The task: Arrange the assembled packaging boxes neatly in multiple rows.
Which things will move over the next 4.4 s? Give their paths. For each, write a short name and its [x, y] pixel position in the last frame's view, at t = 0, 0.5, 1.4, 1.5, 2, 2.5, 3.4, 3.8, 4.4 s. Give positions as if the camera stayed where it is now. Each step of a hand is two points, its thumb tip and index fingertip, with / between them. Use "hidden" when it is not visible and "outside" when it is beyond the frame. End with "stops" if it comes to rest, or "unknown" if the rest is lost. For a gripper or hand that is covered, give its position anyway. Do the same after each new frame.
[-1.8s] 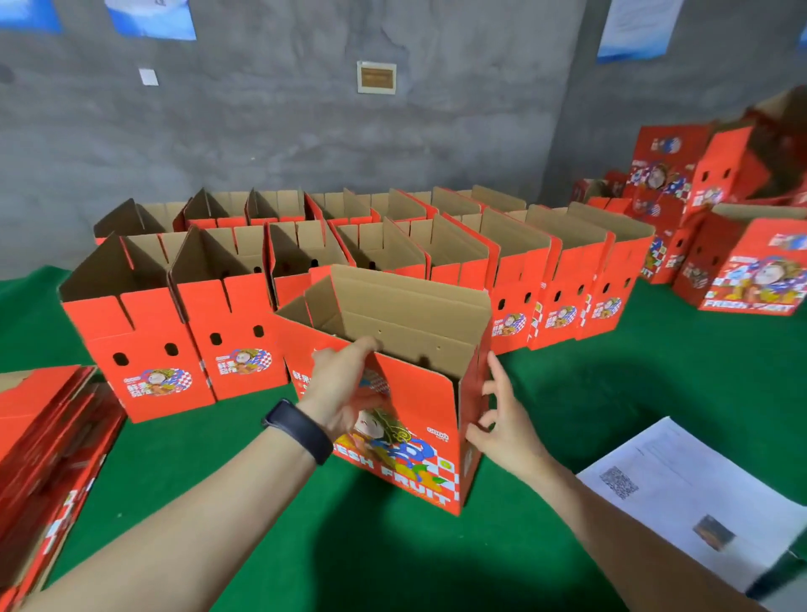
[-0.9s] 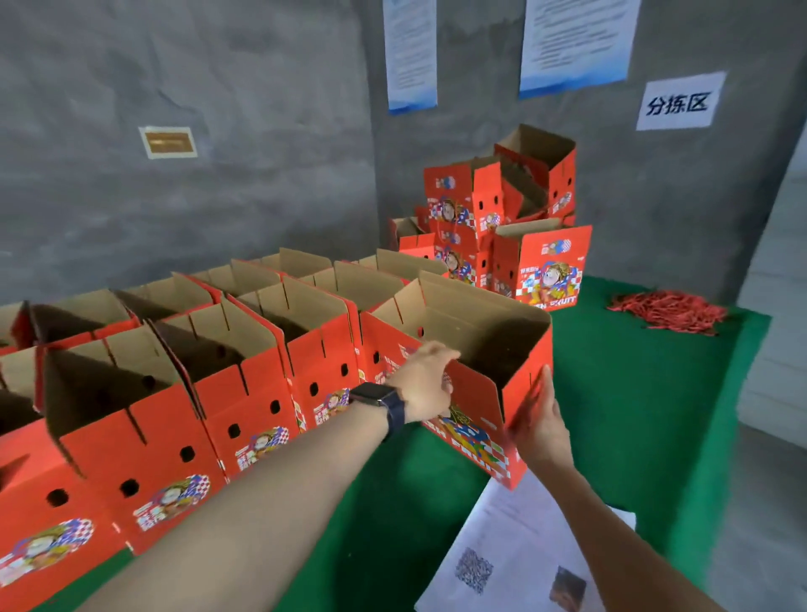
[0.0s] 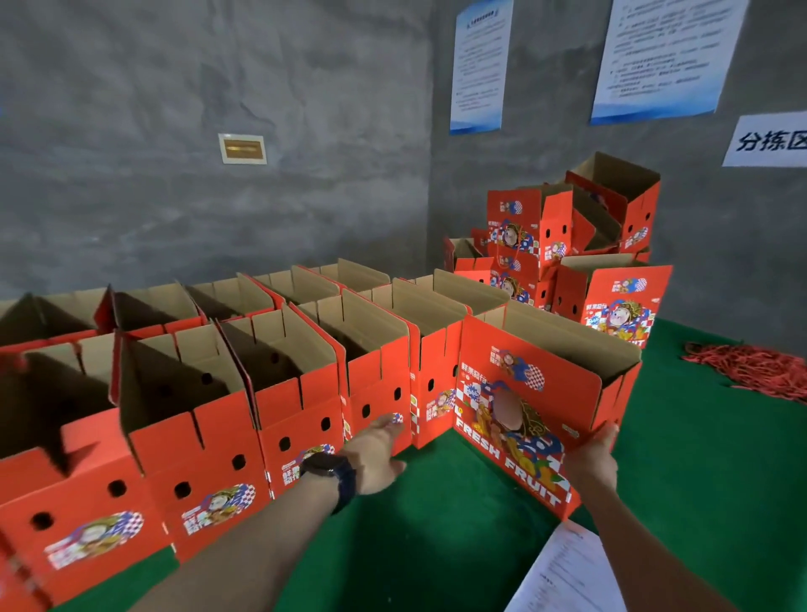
red Fresh Fruit cardboard box: [545, 397] [434, 460] stops
red Fresh Fruit cardboard box: outside outside hidden hidden hidden outside [13, 580] outside outside
left hand: [402, 460]/[408, 414] outside unknown
right hand: [572, 451]/[609, 428] [273, 500]/[261, 483] unknown

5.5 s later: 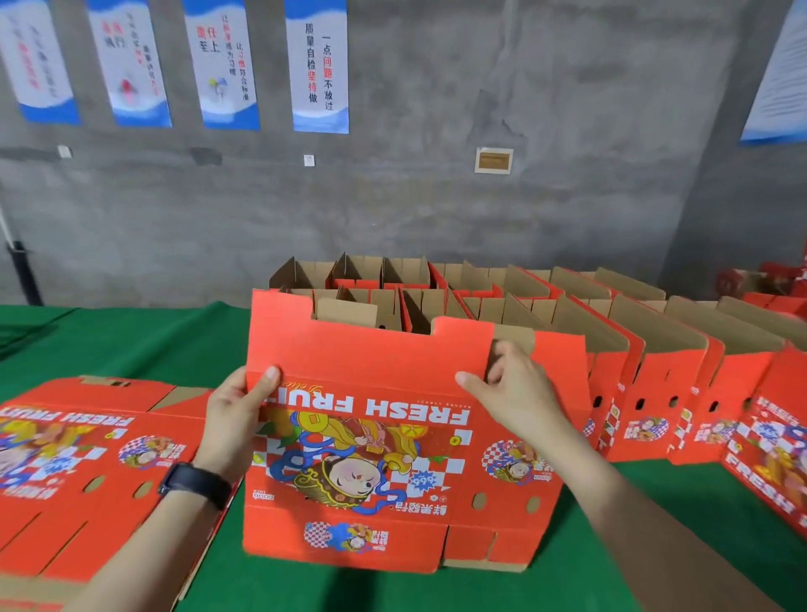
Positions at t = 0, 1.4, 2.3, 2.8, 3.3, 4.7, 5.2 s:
red Fresh Fruit cardboard box: [403, 435] [438, 490] [427, 502] [420, 497] [427, 498] [428, 490] [421, 506]
left hand: [274, 367]/[282, 371] [308, 407]/[327, 408] [300, 485]/[316, 411] [331, 391]/[337, 374] [350, 398]/[365, 367] [356, 418]/[357, 353] [335, 415]/[365, 406]
right hand: [458, 374]/[482, 359] [554, 406]/[598, 464] [524, 492]/[550, 405] [554, 476]/[513, 413] [528, 435]/[480, 374] [505, 422]/[506, 378] [490, 411]/[478, 412]

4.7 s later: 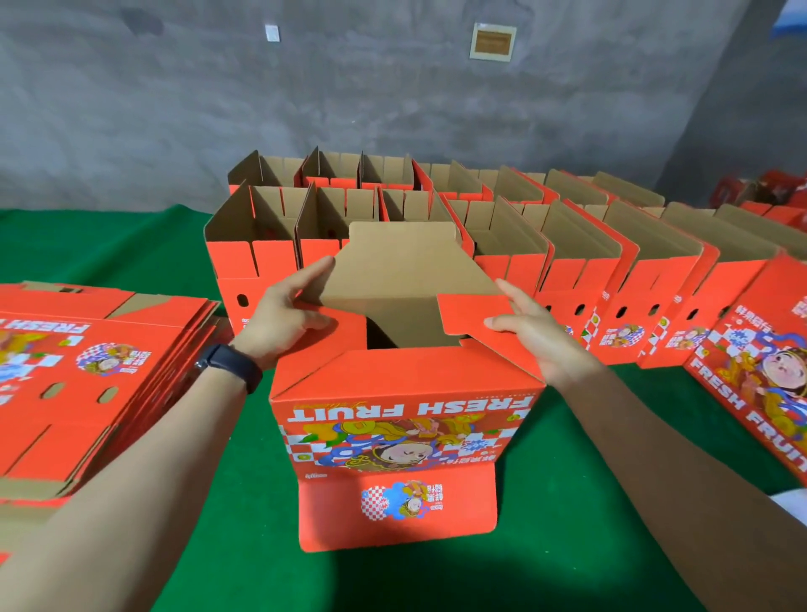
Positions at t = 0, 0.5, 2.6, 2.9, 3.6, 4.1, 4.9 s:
red Fresh Fruit cardboard box: [403, 391] [394, 406] [370, 409] [412, 371] [452, 400] [508, 398] outside
left hand: [327, 322]/[326, 251] [303, 318]/[337, 308] unknown
right hand: [486, 325]/[491, 280] [472, 313]/[459, 315] [492, 346]/[475, 335] [452, 414]/[477, 350] [511, 498]/[509, 469] [514, 485]/[543, 457] outside

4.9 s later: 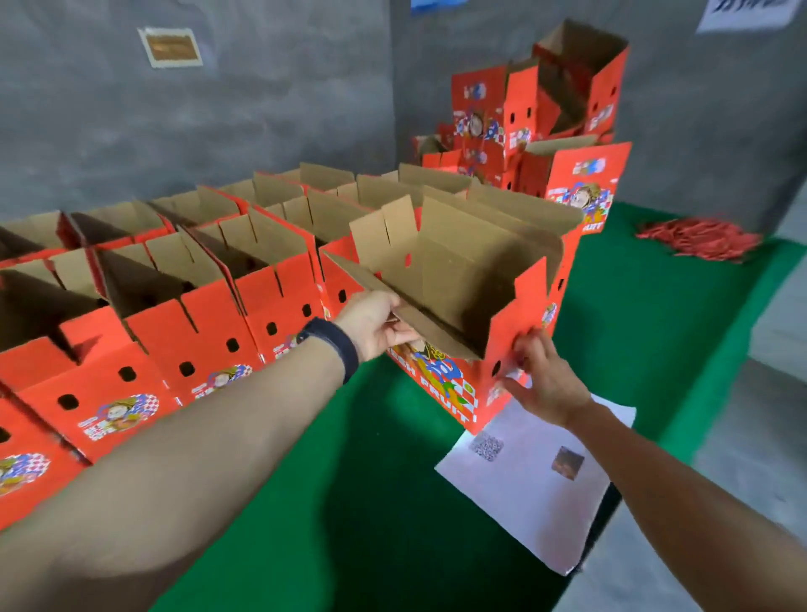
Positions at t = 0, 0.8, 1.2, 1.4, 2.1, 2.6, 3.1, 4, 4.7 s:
red Fresh Fruit cardboard box: [441, 309] [467, 269] [475, 261] [474, 261] hidden hidden hidden hidden hidden
left hand: [398, 314]/[412, 303] [453, 276]/[473, 251] [447, 276]/[465, 247] [451, 280]/[468, 239] [114, 521]/[133, 496] unknown
right hand: [504, 382]/[518, 356] [489, 366]/[523, 337] [495, 335]/[526, 319] [502, 332]/[522, 318] [270, 381]/[258, 379] outside outside outside outside

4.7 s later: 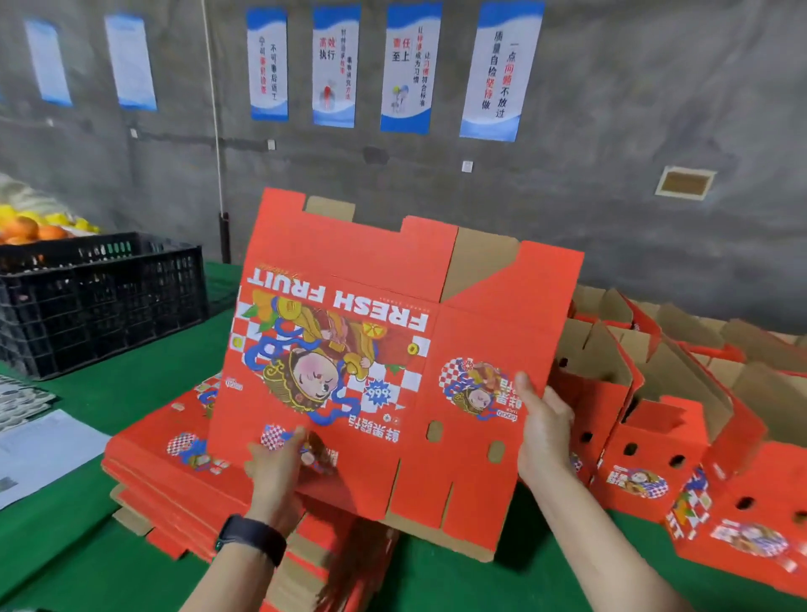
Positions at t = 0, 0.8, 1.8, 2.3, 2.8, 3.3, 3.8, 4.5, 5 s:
red Fresh Fruit cardboard box: [391, 372] [711, 573] outside outside outside outside outside outside outside
left hand: [304, 425]/[291, 435] [510, 413]/[511, 410] unknown
right hand: [516, 375]/[513, 373] outside outside outside outside outside outside outside outside

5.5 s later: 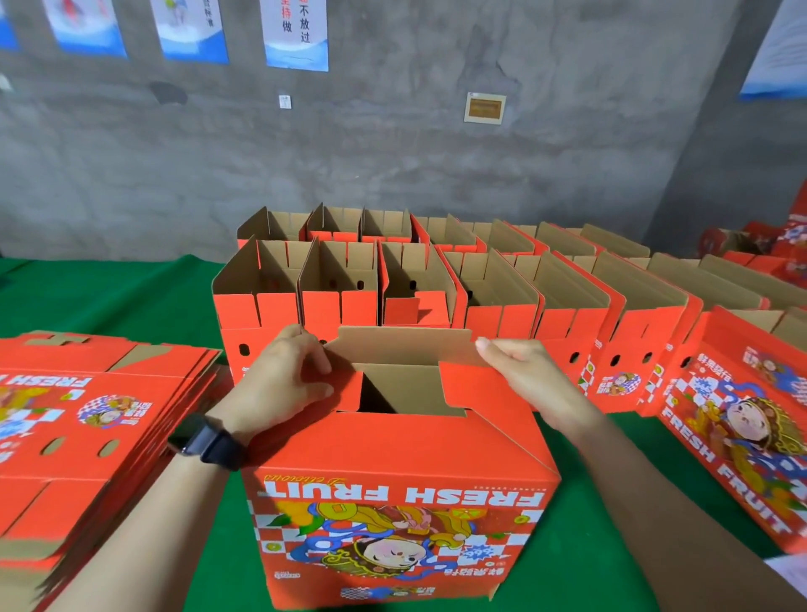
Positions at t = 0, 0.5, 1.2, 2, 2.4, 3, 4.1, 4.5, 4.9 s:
red Fresh Fruit cardboard box: [400, 469] [398, 473] [400, 477] [401, 477] [388, 482] [368, 490] [406, 427] [408, 430] [494, 418]
left hand: [327, 386]/[326, 370] [329, 364]/[341, 367] [368, 421]/[354, 354] [352, 367]/[336, 328] unknown
right hand: [476, 336]/[462, 361] [463, 384]/[452, 358] [449, 412]/[452, 363] [452, 395]/[460, 344] unknown

